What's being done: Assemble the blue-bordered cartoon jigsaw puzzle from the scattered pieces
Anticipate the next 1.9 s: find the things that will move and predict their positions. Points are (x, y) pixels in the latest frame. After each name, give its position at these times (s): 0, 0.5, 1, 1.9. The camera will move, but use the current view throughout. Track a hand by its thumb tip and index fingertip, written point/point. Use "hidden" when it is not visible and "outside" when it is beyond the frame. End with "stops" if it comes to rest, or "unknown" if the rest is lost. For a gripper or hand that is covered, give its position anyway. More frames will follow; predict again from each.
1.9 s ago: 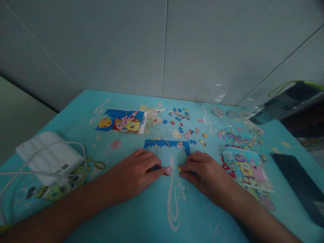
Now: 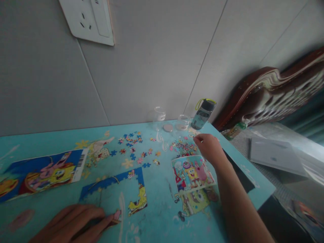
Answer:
pink puzzle piece: hidden hidden (171, 152) (127, 210)
right hand: (195, 138)/(194, 141) (186, 138)/(187, 137) (172, 153)/(172, 150) (132, 206)/(125, 212)

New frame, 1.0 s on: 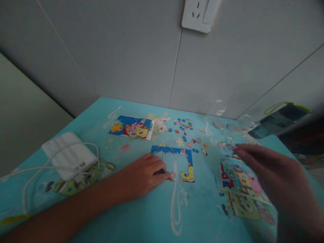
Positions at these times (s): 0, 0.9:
pink puzzle piece: (234, 148) (182, 176)
right hand: (238, 150)/(235, 147) (187, 175)/(181, 176)

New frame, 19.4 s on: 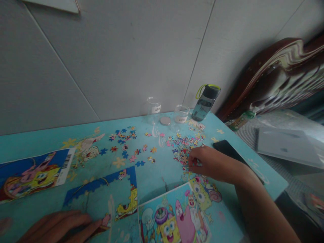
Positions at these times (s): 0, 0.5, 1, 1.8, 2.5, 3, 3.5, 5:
SpongeBob group picture card: (173, 219) (173, 219) (173, 219) (173, 219) (173, 219) (173, 219) (173, 219) (180, 236)
yellow and pink puzzle piece: hidden hidden (185, 167) (162, 173) (160, 174) (165, 170) hidden hidden
right hand: (191, 168)/(192, 169) (191, 166)/(190, 167) (187, 171)/(188, 172) (164, 173)/(165, 171) (161, 171)/(165, 172) (167, 168)/(170, 168) unknown

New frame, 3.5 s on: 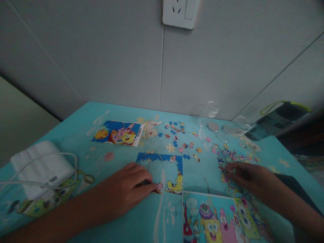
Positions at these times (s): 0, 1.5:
SpongeBob group picture card: (213, 221) (216, 241)

